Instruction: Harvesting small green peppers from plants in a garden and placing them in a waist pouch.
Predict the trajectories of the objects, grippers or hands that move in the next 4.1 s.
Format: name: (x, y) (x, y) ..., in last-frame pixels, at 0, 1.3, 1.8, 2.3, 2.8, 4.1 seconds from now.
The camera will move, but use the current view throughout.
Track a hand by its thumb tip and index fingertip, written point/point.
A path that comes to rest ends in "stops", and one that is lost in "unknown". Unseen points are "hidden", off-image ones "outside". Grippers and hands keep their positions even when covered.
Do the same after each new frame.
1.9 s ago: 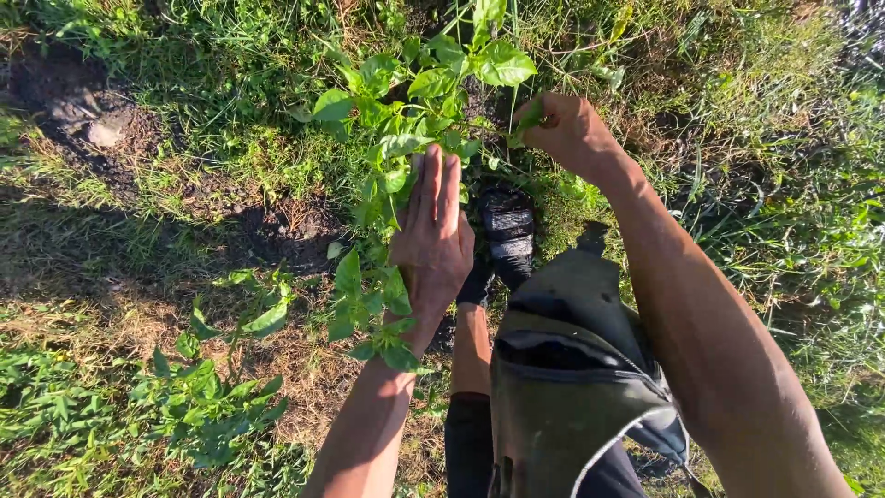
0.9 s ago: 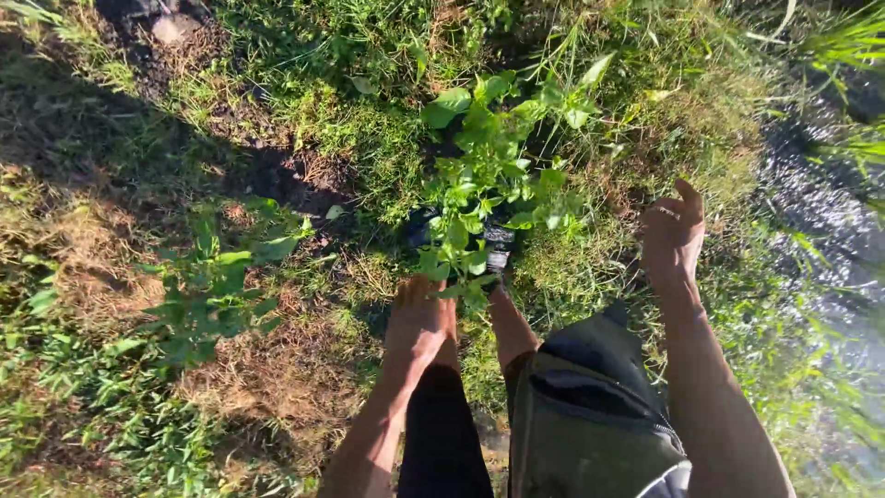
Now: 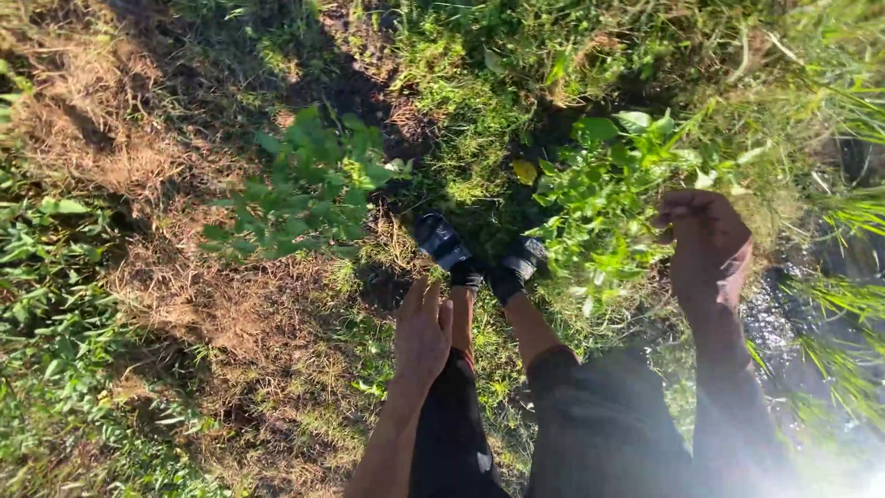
broad-leaved pepper plant: (304, 187) (304, 187) (304, 187) (304, 187) (304, 187) (259, 205)
left hand: (447, 300)/(437, 277) (237, 281)/(209, 266) (235, 262)/(226, 249) (254, 244)/(236, 234) (283, 249)/(276, 237) (278, 215)/(223, 181)
right hand: (678, 211)/(674, 198) (325, 173)/(319, 158) (488, 134)/(497, 130) (363, 120)/(369, 117) (385, 148)/(392, 146) (466, 214)/(466, 204)

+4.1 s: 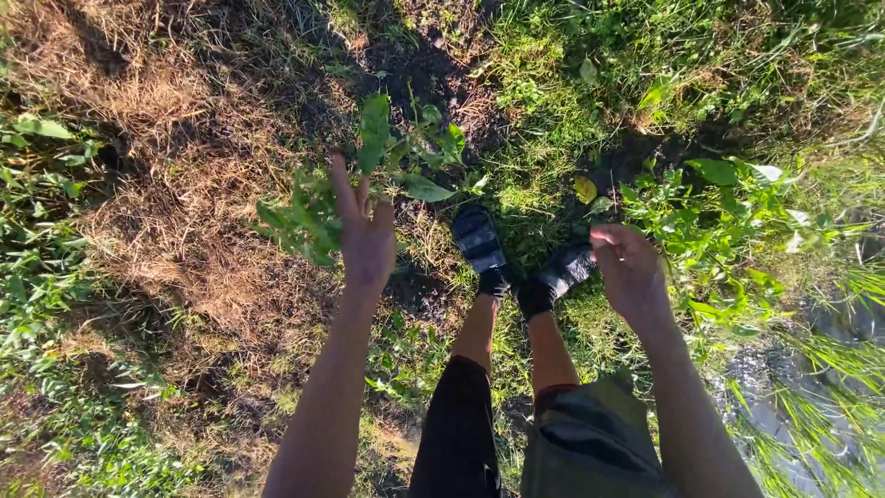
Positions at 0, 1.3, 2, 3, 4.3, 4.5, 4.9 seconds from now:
broad-leaved pepper plant: (353, 187) (348, 209) (371, 220) (367, 223) (400, 185) (400, 185) (372, 177)
left hand: (386, 205)/(334, 156) (393, 230)/(363, 202) (417, 231)/(412, 206) (401, 217)/(418, 199) (490, 295)/(497, 270) (559, 275)/(556, 246) (433, 159)/(426, 126)
right hand: (597, 243)/(594, 232) (459, 124)/(464, 116) (340, 98)/(350, 82) (386, 126)/(387, 120) (600, 62)/(598, 64) (600, 140)/(606, 114) (545, 153)/(534, 144)

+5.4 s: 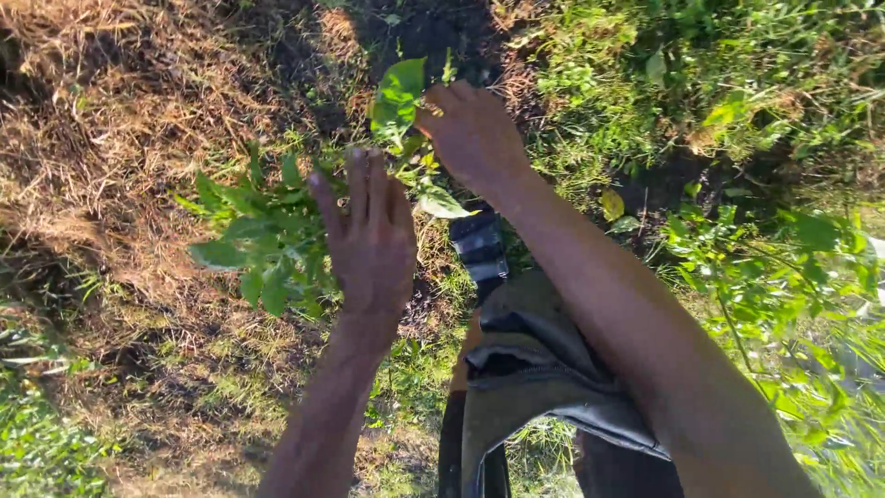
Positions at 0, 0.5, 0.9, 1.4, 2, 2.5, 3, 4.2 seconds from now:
broad-leaved pepper plant: (311, 208) (301, 209) (294, 193) (285, 156) (290, 167) (290, 167) (292, 177) (312, 181)
left hand: (390, 204)/(385, 179) (399, 206)/(398, 181) (368, 197)/(371, 170) (314, 158)/(337, 162) (338, 172)/(345, 167) (338, 177)/(349, 173) (344, 182)/(350, 179) (358, 186)/(368, 182)
right hand: (437, 137)/(416, 117) (435, 135)/(446, 123) (533, 75)/(543, 95) (439, 194)/(440, 182) (412, 167)/(414, 147) (463, 199)/(470, 215) (405, 143)/(410, 127) (433, 163)/(431, 170)

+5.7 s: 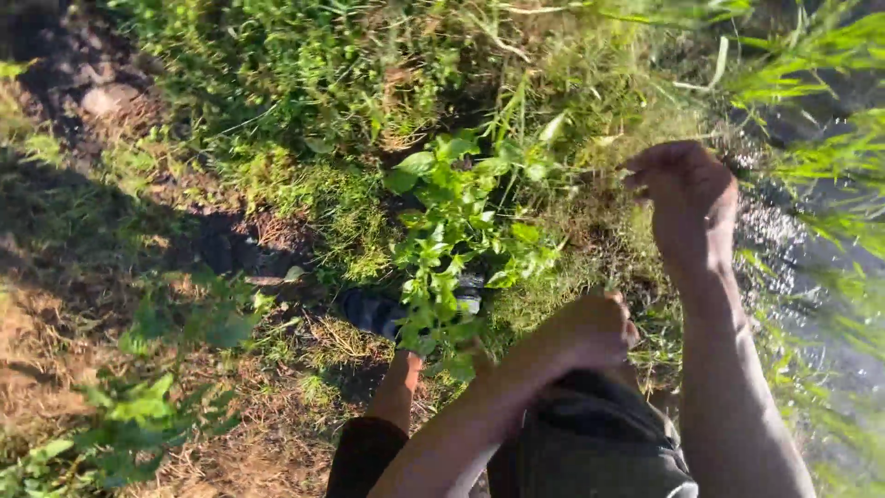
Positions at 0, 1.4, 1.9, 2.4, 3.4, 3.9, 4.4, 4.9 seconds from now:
tall leafy pepper plant: (463, 235) (427, 200) (472, 212) (472, 212) hidden hidden hidden hidden
left hand: (621, 341)/(609, 342) (446, 237)/(449, 206) (389, 428)/(346, 341) outside outside outside outside outside
right hand: (656, 175)/(644, 160) (509, 178)/(512, 188) (640, 251)/(651, 184) outside outside outside outside outside

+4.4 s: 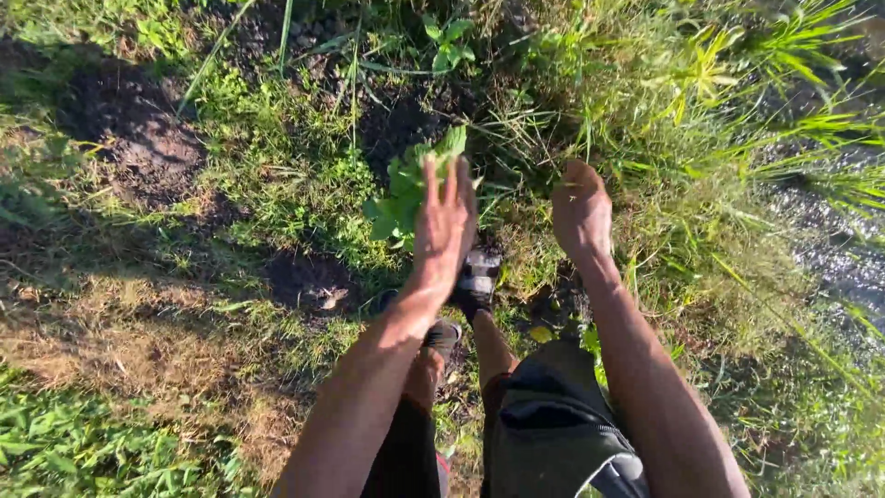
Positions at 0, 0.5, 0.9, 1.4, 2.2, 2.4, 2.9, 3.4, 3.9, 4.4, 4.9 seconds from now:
small bushy pepper plant: (419, 191) (405, 185) (411, 196) (399, 204) (412, 198) (409, 200) (405, 195) (406, 195) (390, 191) (406, 197) (422, 211)
small green pepper: hidden hidden hidden hidden hidden (429, 170) (528, 172) hidden hidden hidden hidden
left hand: (456, 240)/(456, 174) (418, 230)/(422, 204) (418, 245)/(426, 221) (413, 258)/(421, 225) (418, 258)/(428, 227) (421, 257)/(427, 229) (414, 250)/(417, 223) (404, 243)/(411, 212) (380, 232)/(387, 205) (397, 242)/(402, 215) (448, 284)/(455, 253)
right hand: (560, 184)/(570, 160) (440, 205)/(441, 186) (465, 176)/(464, 173) (415, 180)/(424, 181) (451, 176)/(455, 166) (428, 179)/(430, 182) (519, 186)/(515, 183) (488, 219)/(486, 205) (459, 195)/(452, 171) (469, 207)/(464, 189) (478, 193)/(469, 164)

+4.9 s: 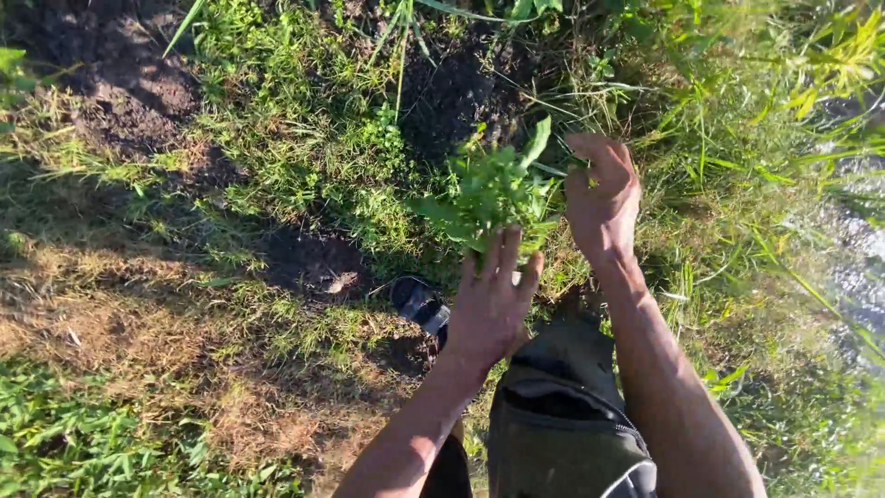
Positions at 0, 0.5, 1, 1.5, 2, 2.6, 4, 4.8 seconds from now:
small bushy pepper plant: (491, 194) (466, 207) (503, 197) (491, 195) (494, 188) (492, 194) (489, 171) (467, 198)
left hand: (521, 288)/(535, 250) (505, 288)/(509, 269) (502, 190)/(512, 186) (466, 178)/(459, 163) (486, 195)/(461, 153) (536, 260)/(538, 210) (492, 178)/(497, 163) (394, 215)/(370, 212)
right hand: (578, 179)/(574, 141) (491, 183)/(475, 148) (519, 192)/(518, 136) (505, 201)/(500, 187) (523, 184)/(522, 165) (525, 122)/(528, 97) (518, 182)/(518, 173) (487, 203)/(486, 179)

